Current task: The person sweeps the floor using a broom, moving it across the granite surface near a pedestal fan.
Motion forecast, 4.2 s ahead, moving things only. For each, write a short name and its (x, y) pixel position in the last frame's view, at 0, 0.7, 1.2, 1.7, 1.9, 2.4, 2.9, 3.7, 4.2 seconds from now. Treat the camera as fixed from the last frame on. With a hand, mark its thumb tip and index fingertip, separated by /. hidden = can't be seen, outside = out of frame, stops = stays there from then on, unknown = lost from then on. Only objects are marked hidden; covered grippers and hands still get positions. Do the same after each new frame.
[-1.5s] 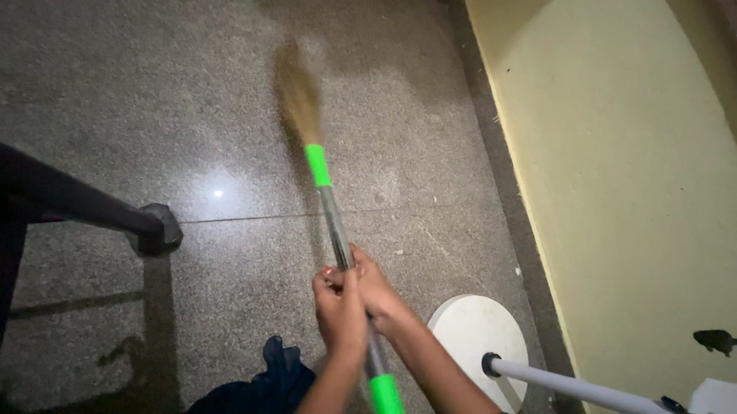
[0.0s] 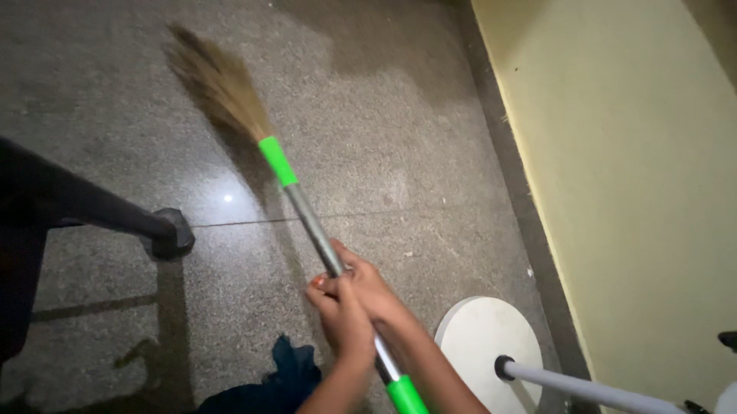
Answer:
grass broom with green and steel handle: (289, 184) (474, 227) (351, 185) (339, 174) (397, 201) (418, 224) (397, 209) (358, 203) (362, 203)
left hand: (343, 280)/(330, 280) (489, 274)/(460, 266) (366, 261)/(348, 258) (373, 271)/(357, 270) (395, 277)/(372, 269) (431, 290)/(403, 287) (417, 282)/(389, 278) (395, 286)/(367, 281) (405, 281)/(375, 281)
right hand: (319, 286)/(330, 244) (463, 267)/(455, 272) (348, 264)/(364, 241) (349, 276)/(361, 237) (372, 273)/(377, 253) (421, 279)/(396, 276) (394, 272)/(391, 272) (365, 279)/(363, 259) (380, 269)/(371, 269)

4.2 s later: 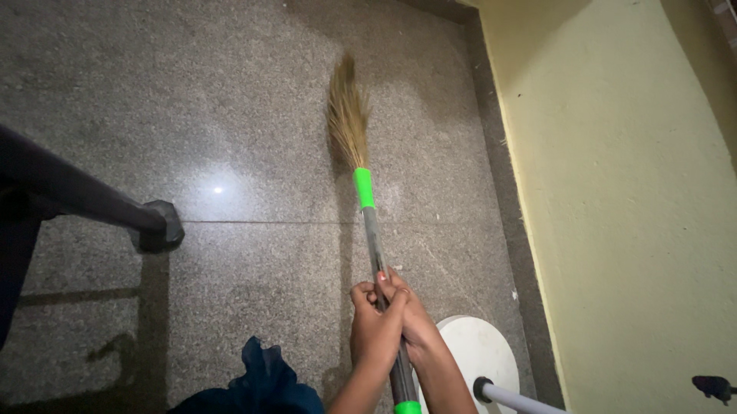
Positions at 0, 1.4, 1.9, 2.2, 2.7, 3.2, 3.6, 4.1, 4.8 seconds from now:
grass broom with green and steel handle: (367, 207) (361, 201) (349, 209) (352, 215) (351, 202) (347, 200) (360, 208) (335, 216) (343, 226)
left hand: (404, 289)/(373, 287) (375, 284)/(374, 288) (367, 299)/(362, 318) (368, 310)/(369, 322) (371, 296)/(367, 310) (365, 291)/(367, 303) (349, 290)/(354, 298) (281, 290)/(295, 296) (366, 298)/(368, 319)
right hand: (379, 275)/(370, 274) (381, 269)/(362, 286) (419, 316)/(404, 330) (450, 355)/(433, 358) (385, 358)/(371, 349) (371, 276)/(364, 265) (378, 282)/(374, 266) (366, 299)/(362, 281) (369, 309)/(364, 289)

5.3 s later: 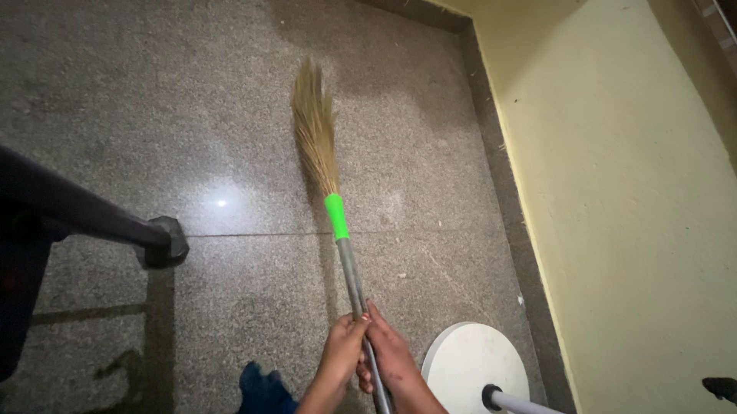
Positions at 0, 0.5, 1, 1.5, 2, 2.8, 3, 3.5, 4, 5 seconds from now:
grass broom with green and steel handle: (342, 238) (336, 246) (334, 244) (337, 248) (340, 249) (347, 231) (330, 235) (349, 239) (301, 237) (361, 233)
left hand: (362, 317)/(369, 325) (361, 322)/(361, 337) (359, 332)/(360, 348) (335, 337)/(328, 329) (376, 332)/(358, 320) (371, 328)/(355, 301) (359, 328)/(344, 303) (379, 355)/(363, 320) (72, 365)/(55, 357) (86, 378)/(78, 361)
right hand: (369, 322)/(365, 302) (364, 338)/(359, 317) (364, 335)/(361, 315) (369, 335)/(366, 318) (376, 332)/(369, 316) (368, 318)/(364, 300) (356, 322)/(349, 305) (380, 329)/(372, 315) (332, 331)/(321, 335) (389, 339)/(392, 314)

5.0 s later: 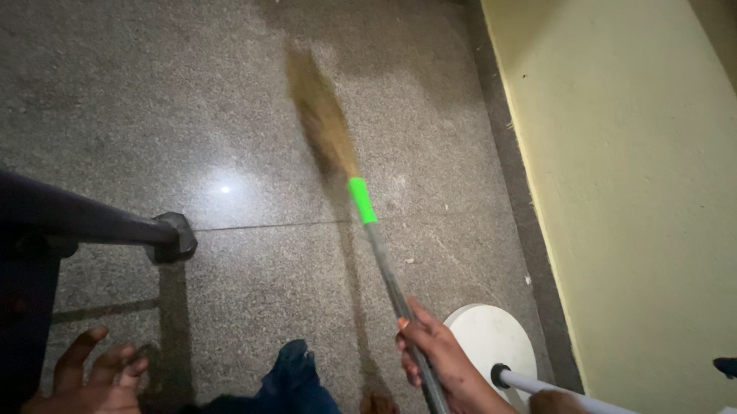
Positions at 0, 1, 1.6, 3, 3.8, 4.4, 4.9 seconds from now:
grass broom with green and steel handle: (370, 222) (407, 261) (406, 240) (383, 287) (397, 348) (512, 348) (432, 334)
left hand: (100, 378)/(90, 362) (378, 328)/(362, 314) (466, 349)/(440, 332) (449, 374)/(417, 356) outside/(424, 403) outside/(509, 404) outside
right hand: (403, 328)/(403, 302) (430, 371)/(429, 350) (458, 366)/(443, 340) (433, 386)/(410, 380) outside outside/(497, 413) outside

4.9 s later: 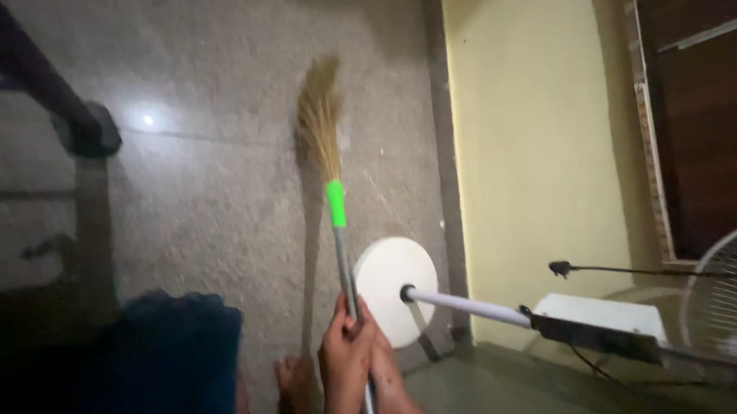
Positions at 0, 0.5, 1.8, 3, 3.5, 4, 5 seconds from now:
grass broom with green and steel handle: (339, 227) (369, 244) (325, 195) (365, 176) (310, 157) (336, 192) (369, 186)
left hand: (370, 325)/(348, 300) (389, 317)/(372, 299) (344, 275)/(337, 262) (365, 241)/(351, 223) (345, 234)/(327, 219) (344, 242)/(337, 249) (371, 258)/(364, 258)
right hand: (371, 330)/(361, 307) (386, 320)/(372, 306) (338, 272)/(331, 255) (364, 232)/(352, 227) (332, 236)/(332, 218) (337, 239)/(329, 238) (371, 253)/(360, 247)

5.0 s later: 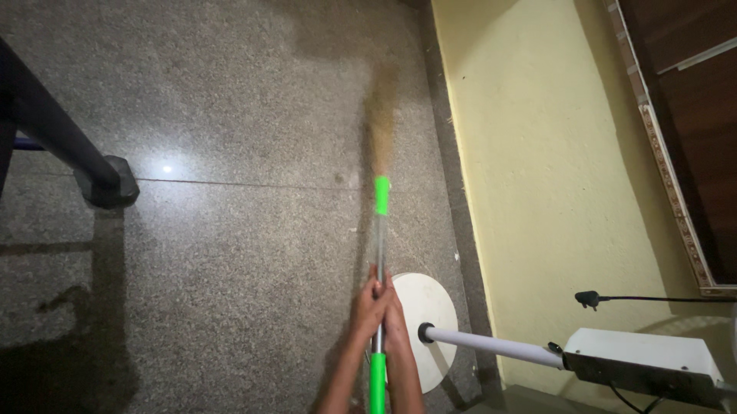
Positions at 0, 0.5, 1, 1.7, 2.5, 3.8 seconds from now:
grass broom with green and steel handle: (381, 214) (369, 231) (389, 237) (382, 219) (370, 215) (331, 225)
left hand: (385, 287)/(378, 287) (383, 303)/(370, 287) (384, 303)/(378, 292) (377, 298)/(372, 280) (362, 298)/(358, 284) (350, 301)/(343, 290)
right hand: (385, 281)/(374, 276) (377, 302)/(368, 295) (385, 303)/(375, 291) (374, 296)/(371, 280) (359, 298)/(363, 279) (342, 301)/(345, 282)

